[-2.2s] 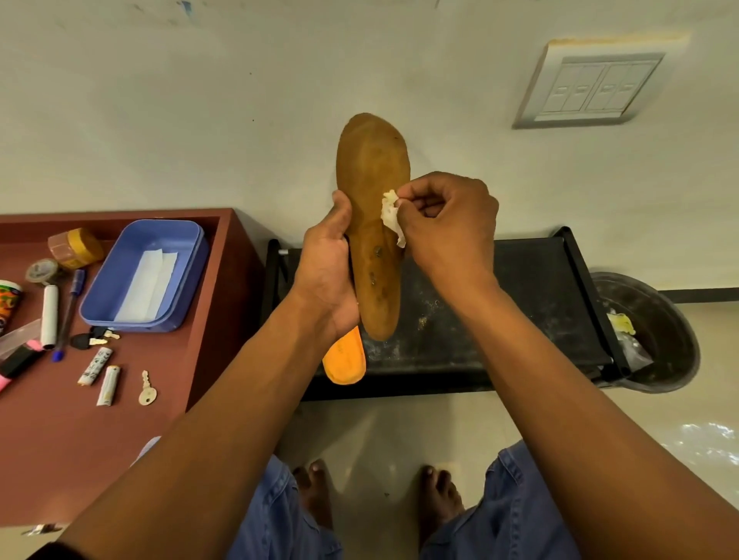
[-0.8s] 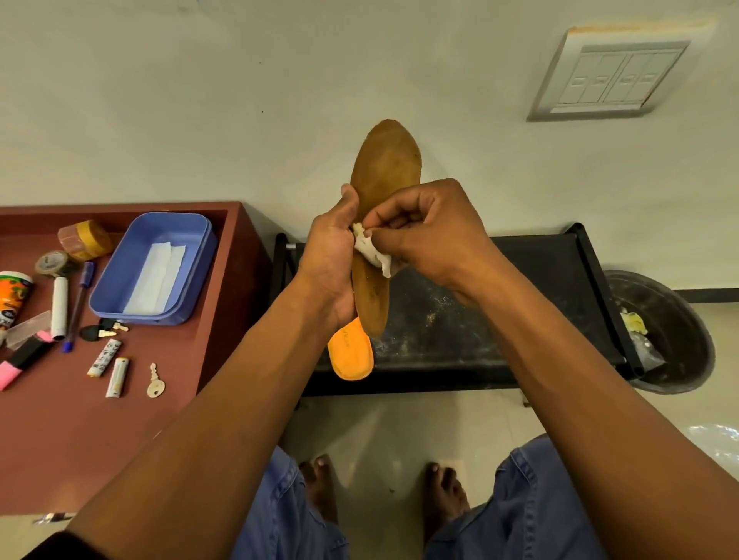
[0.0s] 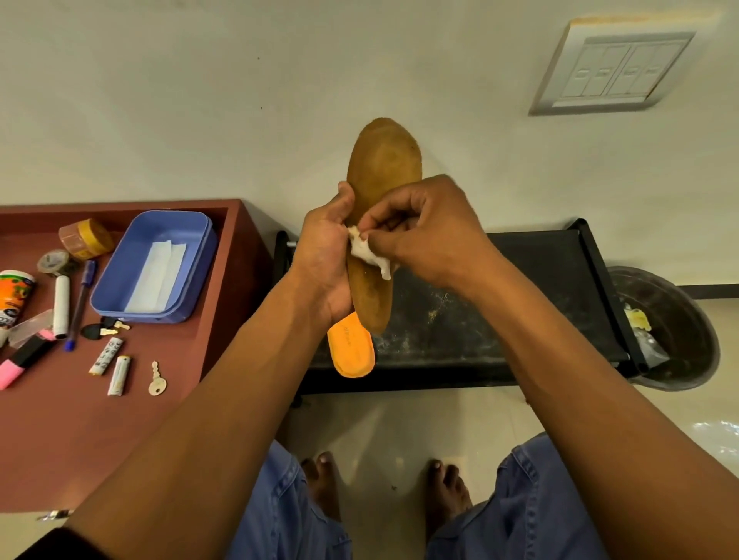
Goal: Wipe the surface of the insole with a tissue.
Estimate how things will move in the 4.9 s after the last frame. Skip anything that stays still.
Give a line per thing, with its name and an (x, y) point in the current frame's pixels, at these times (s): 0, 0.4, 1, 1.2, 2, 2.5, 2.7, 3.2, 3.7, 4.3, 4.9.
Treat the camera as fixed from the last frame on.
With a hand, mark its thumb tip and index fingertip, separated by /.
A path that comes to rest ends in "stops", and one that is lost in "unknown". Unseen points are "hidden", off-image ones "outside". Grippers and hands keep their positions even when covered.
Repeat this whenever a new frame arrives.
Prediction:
orange insole with brown underside: (374, 217) (386, 233) (374, 230) (394, 227) (374, 262) (368, 272) (384, 276) (380, 276) (396, 272) (401, 275) (387, 265)
crumpled white tissue: (367, 249) (389, 215) (377, 223) (418, 197) (386, 221) (362, 233) (387, 211) (381, 217) (410, 197) (415, 194) (396, 211)
left hand: (344, 184)/(398, 196) (363, 192)/(415, 199) (353, 186)/(406, 197) (373, 192)/(416, 197) (354, 178)/(410, 182) (336, 182)/(404, 195) (364, 185)/(424, 200) (364, 184)/(423, 196) (384, 190)/(430, 201) (391, 192)/(438, 201) (359, 186)/(414, 195)
right hand: (367, 236)/(362, 229) (395, 196)/(393, 189) (382, 206)/(380, 200) (431, 180)/(427, 175) (389, 201)/(390, 196) (364, 217)/(362, 212) (393, 192)/(391, 188) (377, 194)/(378, 191) (416, 186)/(413, 175) (423, 180)/(421, 172) (402, 193)/(402, 190)

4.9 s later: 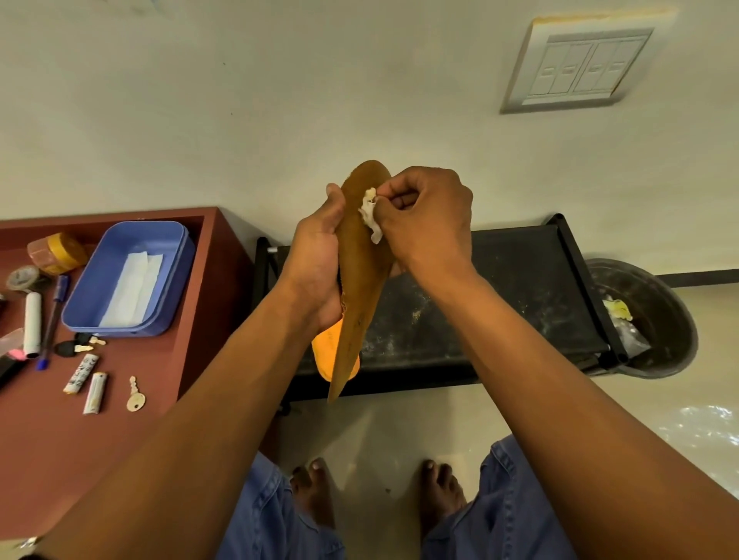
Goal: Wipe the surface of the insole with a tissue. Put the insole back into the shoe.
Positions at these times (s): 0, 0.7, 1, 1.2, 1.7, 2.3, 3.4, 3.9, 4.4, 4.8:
orange insole with brown underside: (363, 268) (353, 259) (336, 262) (328, 255) (333, 286) (376, 310) (372, 312) (377, 306) stops
crumpled white tissue: (369, 214) (361, 219) (341, 253) (336, 271) (366, 217) (388, 221) (395, 244) (452, 252) (592, 324) (639, 302)
left hand: (330, 189)/(387, 197) (305, 187)/(366, 190) (282, 192)/(348, 185) (277, 189)/(344, 177) (280, 200)/(344, 215) (353, 272)/(361, 250) (358, 238)/(363, 225) (418, 258)/(424, 252) (535, 353)/(525, 311) (531, 354)/(522, 308)
right hand: (375, 195)/(374, 192) (365, 198)/(366, 198) (338, 240)/(338, 233) (333, 260)/(329, 253) (370, 209)/(363, 202) (397, 223)/(395, 215) (403, 239)/(402, 232) (462, 251)/(462, 243) (603, 323)/(606, 319) (664, 307)/(663, 303)

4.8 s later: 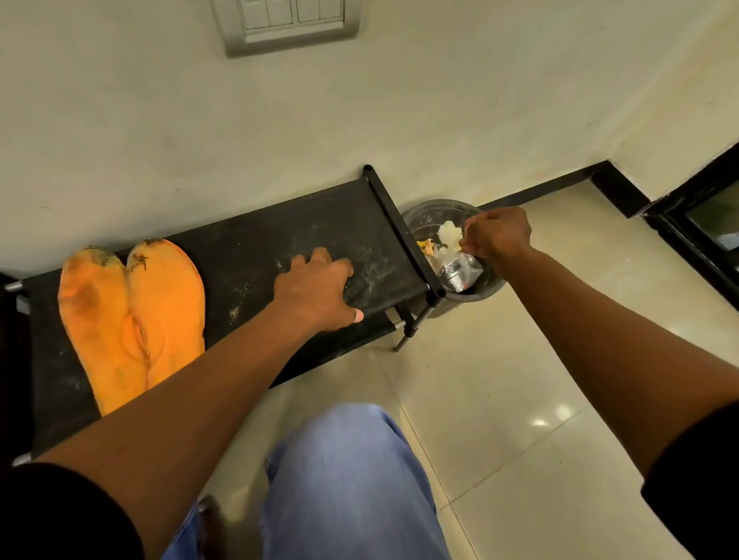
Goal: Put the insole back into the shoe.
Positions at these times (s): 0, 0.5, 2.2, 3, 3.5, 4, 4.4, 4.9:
orange insole with brown underside: (171, 314) (171, 314) (150, 324) (187, 467) (221, 452) (240, 444) hidden hidden
orange insole: (102, 328) (102, 328) (80, 341) (39, 543) outside (171, 476) hidden hidden
left hand: (362, 317)/(349, 271) (356, 300)/(343, 265) (68, 333)/(59, 325) (136, 448)/(36, 444) (221, 545)/(82, 544) (220, 449)/(147, 464) (220, 372)/(211, 371) (232, 390)/(217, 377)
right hand: (469, 235)/(467, 232) (426, 226)/(419, 220) (181, 305)/(177, 297) (104, 489)/(226, 378) unknown

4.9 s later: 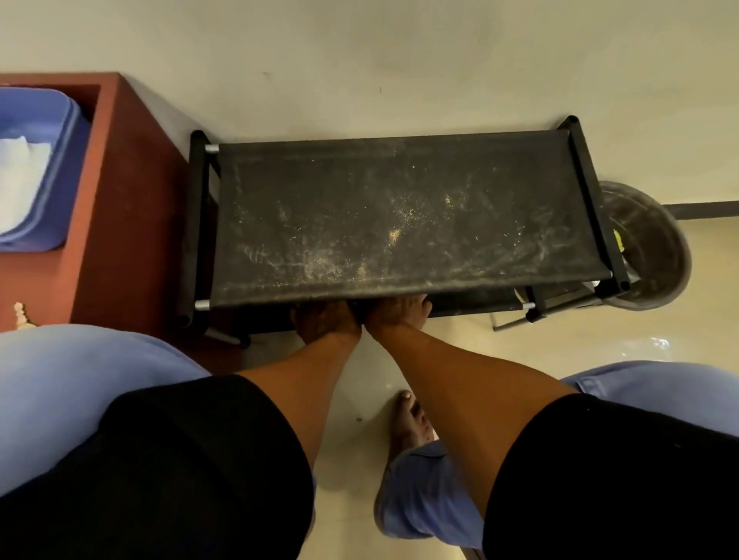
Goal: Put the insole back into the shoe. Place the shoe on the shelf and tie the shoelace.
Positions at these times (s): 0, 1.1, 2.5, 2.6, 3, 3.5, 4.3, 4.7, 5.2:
white and grey sneaker: hidden hidden outside outside outside outside hidden hidden (274, 160)
white and grey sneaker: hidden outside outside outside outside outside hidden hidden (380, 81)
left hand: (346, 310)/(332, 293) outside outside outside outside outside unknown
right hand: (370, 306)/(396, 282) (106, 413)/(190, 336) outside outside outside outside unknown

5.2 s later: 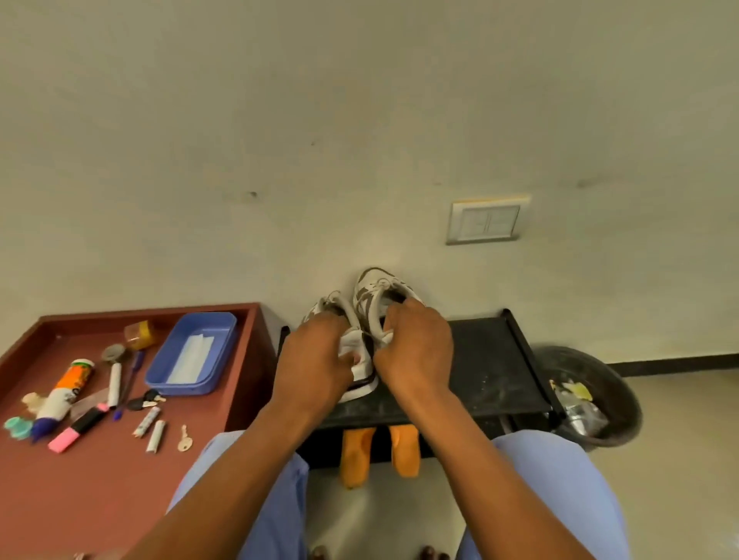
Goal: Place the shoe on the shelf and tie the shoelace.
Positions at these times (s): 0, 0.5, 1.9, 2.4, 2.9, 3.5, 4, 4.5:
white and grey sneaker: (343, 343) (341, 364) (359, 368) (362, 379) stops
white and grey sneaker: (383, 314) (397, 356) (419, 360) (419, 375) stops
white shoelace: hidden (343, 323) (356, 345) stops
left hand: (354, 354)/(350, 342) (352, 390)/(355, 385) (382, 419)/(377, 411) (353, 359)/(351, 356) (349, 344)/(349, 339) (341, 346)/(346, 341) (344, 343)/(347, 337) (347, 354)/(348, 351)
right hand: (384, 337)/(385, 328) (406, 366)/(413, 360) (404, 390)/(416, 381) (389, 349)/(385, 343) (376, 347)/(364, 343) (375, 344)/(365, 342) (372, 336)/(364, 334) (379, 352)/(373, 349)

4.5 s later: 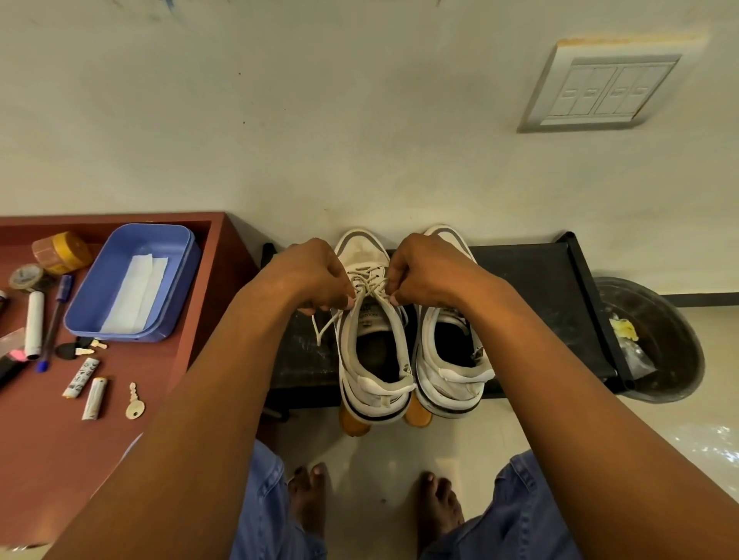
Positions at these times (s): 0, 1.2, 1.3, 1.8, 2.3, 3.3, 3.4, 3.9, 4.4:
white shoelace: (368, 283) (367, 283) (366, 282) (364, 280) (366, 279) (363, 274) (364, 272) (369, 261) (372, 265)
left hand: (351, 299)/(352, 294) (353, 285)/(340, 299) (347, 283)/(331, 296) (325, 269)/(314, 274) (343, 257)/(349, 262) (354, 231)/(347, 216) (353, 222)/(354, 209) (357, 228)/(371, 216) (382, 260)/(371, 247)
right hand: (396, 296)/(388, 293) (399, 281)/(398, 282) (401, 276)/(402, 274) (416, 264)/(414, 264) (389, 268)/(387, 262) (370, 263)/(366, 248) (374, 262)/(364, 249) (366, 235)/(365, 248) (368, 244)/(380, 242)

